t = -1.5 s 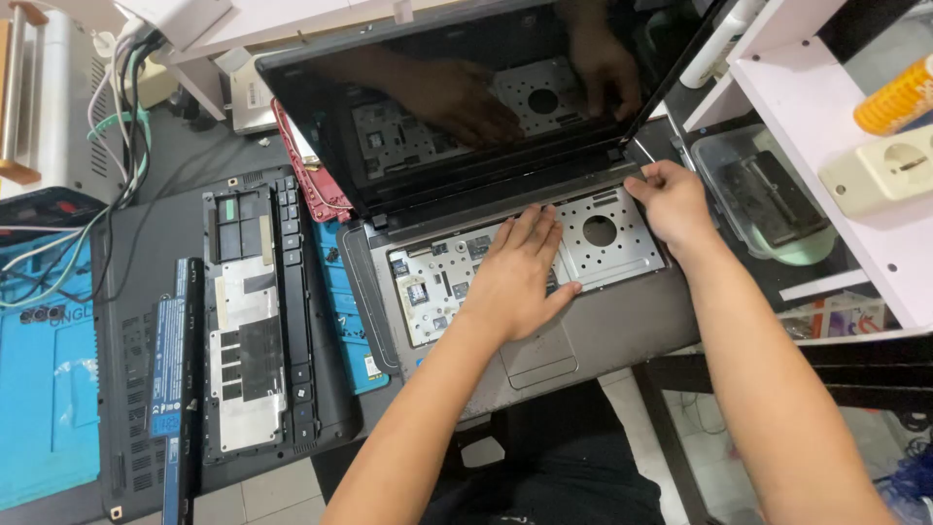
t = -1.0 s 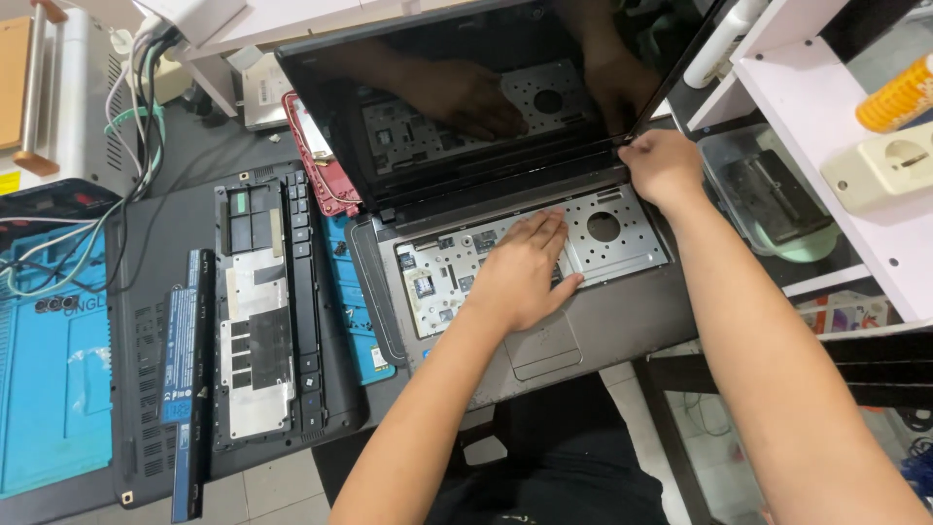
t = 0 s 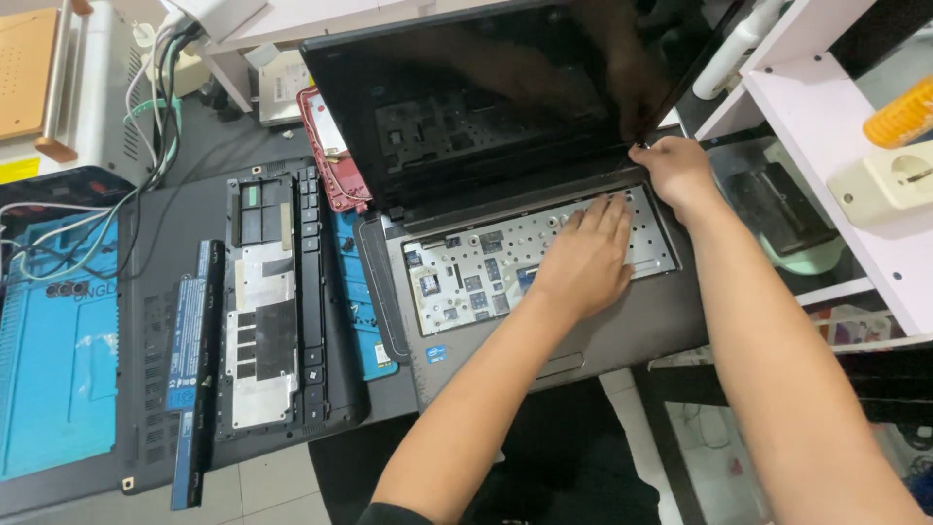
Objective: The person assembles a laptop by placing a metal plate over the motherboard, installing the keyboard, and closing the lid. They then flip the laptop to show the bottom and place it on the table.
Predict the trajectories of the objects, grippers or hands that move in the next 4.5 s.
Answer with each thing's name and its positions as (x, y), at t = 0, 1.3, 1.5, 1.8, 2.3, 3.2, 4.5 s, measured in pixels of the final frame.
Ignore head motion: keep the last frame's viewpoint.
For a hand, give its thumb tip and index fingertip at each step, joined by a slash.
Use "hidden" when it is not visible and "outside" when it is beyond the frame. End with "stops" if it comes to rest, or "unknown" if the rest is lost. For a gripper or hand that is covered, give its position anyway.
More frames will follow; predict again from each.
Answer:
gray laptop palm rest cover with metal plate: (539, 279) (536, 282) (540, 279) (552, 272) (571, 249) (582, 430) (669, 489)
left hand: (632, 269)/(623, 208) (619, 291)/(612, 237) (603, 291)/(590, 235) (534, 276)/(519, 228) (409, 301)/(384, 275) (415, 463)/(400, 428) outside
right hand: (633, 150)/(644, 169) (627, 169)/(659, 188) (629, 155)/(649, 177) (650, 172)/(638, 149) (729, 138)/(686, 120) (736, 430)/(709, 386) (907, 495)/(867, 482)

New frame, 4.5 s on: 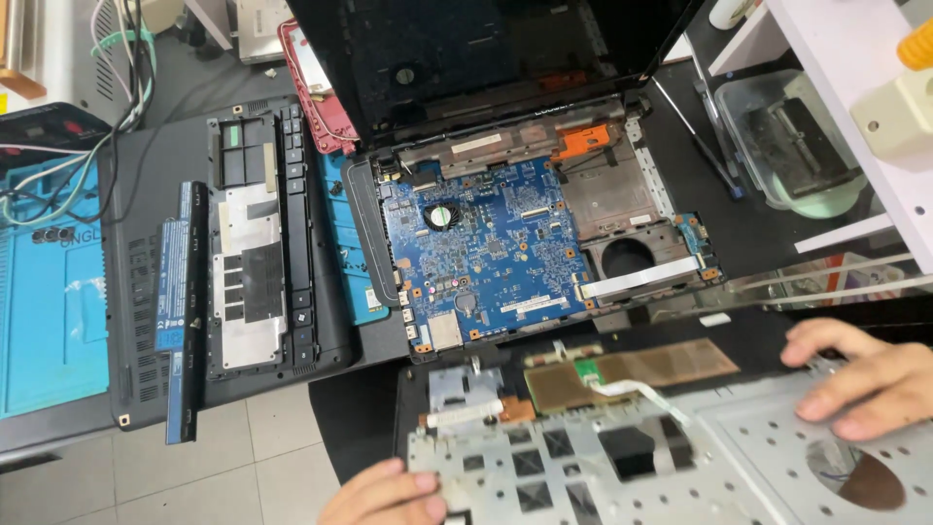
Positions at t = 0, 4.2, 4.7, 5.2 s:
gray laptop palm rest cover with metal plate: (656, 445) (603, 376) (604, 367) (610, 380)
right hand: (900, 453)/(859, 439) (630, 353)/(614, 337) (632, 347)/(596, 328) (688, 328)/(625, 294)

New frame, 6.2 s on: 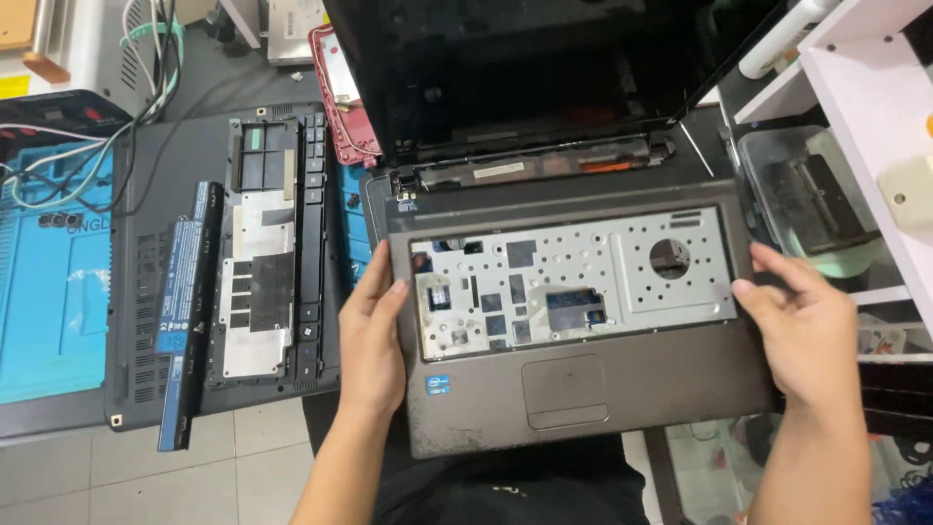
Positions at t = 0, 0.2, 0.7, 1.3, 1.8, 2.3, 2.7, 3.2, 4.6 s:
gray laptop palm rest cover with metal plate: (573, 311) (565, 305) (558, 284) (561, 282) (574, 263) (586, 256) (584, 243) (589, 224) (556, 256)
left hand: (402, 284)/(388, 241) (409, 276)/(387, 238) (429, 257)/(405, 222) (469, 428)/(480, 380) (446, 390)/(467, 363) (464, 374)/(474, 353) (463, 358)/(478, 331) (449, 326)/(469, 297) (444, 375)/(465, 347)
right hand: (739, 289)/(756, 249) (717, 280)/(738, 249) (699, 248)/(711, 226) (703, 245)/(717, 226) (730, 228)/(741, 197) (746, 221)/(752, 202) (737, 209)/(737, 193) (780, 176)/(789, 148) (649, 335)/(623, 300)

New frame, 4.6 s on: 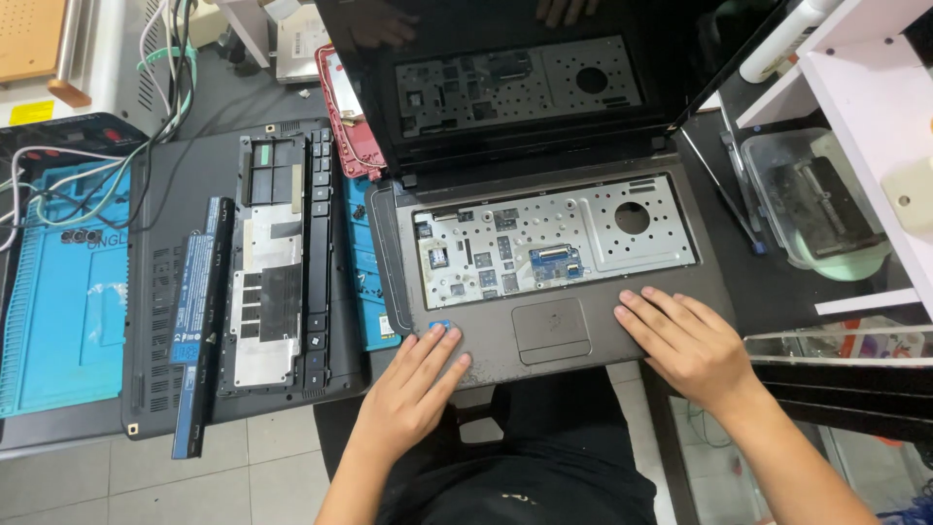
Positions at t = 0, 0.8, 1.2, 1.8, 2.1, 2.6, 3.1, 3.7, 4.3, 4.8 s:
gray laptop palm rest cover with metal plate: (554, 262) (556, 263) (552, 264) (545, 266) (530, 263) (515, 260) (537, 264) (555, 265) (548, 255) (550, 255)
left hand: (446, 381)/(466, 353) (438, 371)/(453, 346) (439, 368)/(450, 344) (440, 366)/(450, 344) (439, 366)/(445, 338) (433, 364)/(429, 315) (448, 378)/(432, 303) (470, 340)/(435, 267) (505, 237)/(470, 175) (519, 251)/(491, 181)
right hand: (649, 339)/(621, 305) (652, 343)/(627, 306) (552, 336)/(534, 287) (405, 243)/(391, 196) (405, 243)/(388, 199) (407, 259)/(396, 227) (416, 255)/(407, 200) (473, 223)/(495, 175) (618, 203)/(599, 171) (577, 204)/(555, 175)

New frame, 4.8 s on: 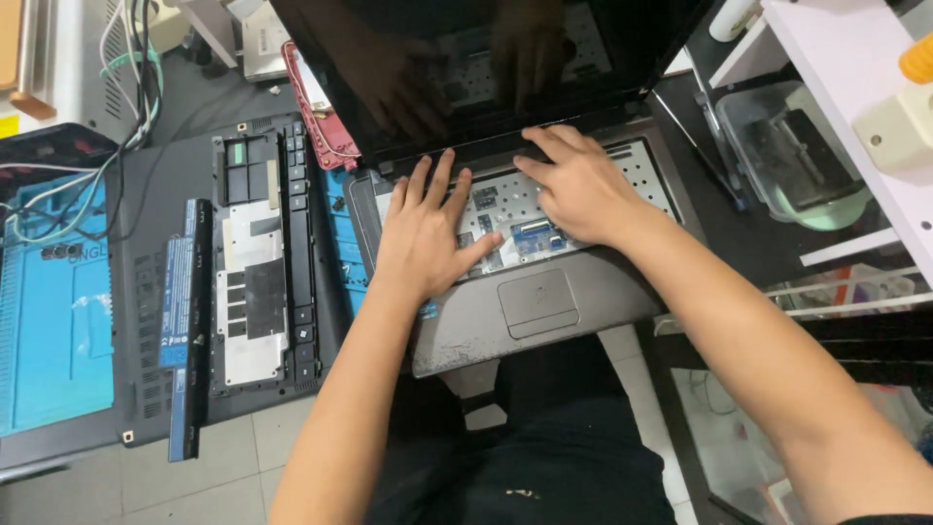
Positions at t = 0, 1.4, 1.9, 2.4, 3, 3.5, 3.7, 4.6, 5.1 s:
left hand: (498, 240)/(464, 172) (601, 191)/(587, 126) (601, 192)/(588, 125) (608, 194)/(591, 127) (601, 195)/(587, 133) (602, 323)/(619, 290) (607, 319)/(624, 288) (542, 335)/(545, 324) (546, 337)/(555, 324)
right hand: (553, 187)/(528, 160) (640, 130)/(640, 134) (631, 132)/(640, 150) (652, 200)/(683, 204) (678, 302)/(678, 292) (683, 292)/(684, 289) (660, 299)/(659, 296) (680, 288)/(688, 282) (590, 320)/(590, 317)

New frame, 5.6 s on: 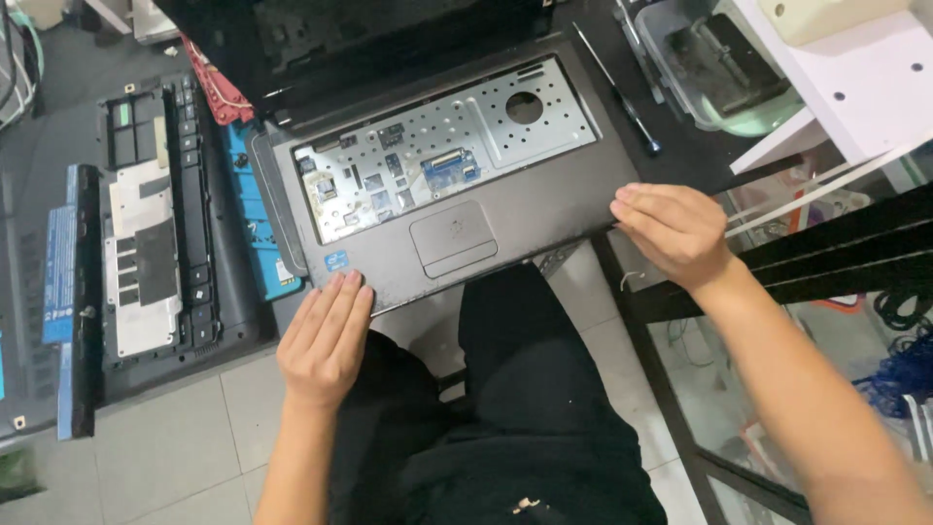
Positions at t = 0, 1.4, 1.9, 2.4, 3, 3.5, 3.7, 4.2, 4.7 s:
gray laptop palm rest cover with metal plate: (448, 172) (452, 154) (462, 160) (449, 177) (427, 170) (438, 174) (439, 173) (433, 184) (433, 184)
left hand: (360, 302)/(367, 287) (375, 292)/(349, 262) (531, 132)/(496, 61) (288, 183)/(278, 189) (285, 177)/(290, 202) (294, 178)/(297, 206) (295, 178)/(300, 205) (182, 292)/(93, 282) (151, 303)/(111, 293)
right hand: (622, 212)/(619, 203) (562, 65)/(554, 45) (547, 76)/(536, 39) (535, 84)/(515, 51) (305, 182)/(269, 158) (320, 177)/(284, 142) (315, 175)/(287, 137) (253, 225)/(222, 187) (192, 255)/(170, 218)

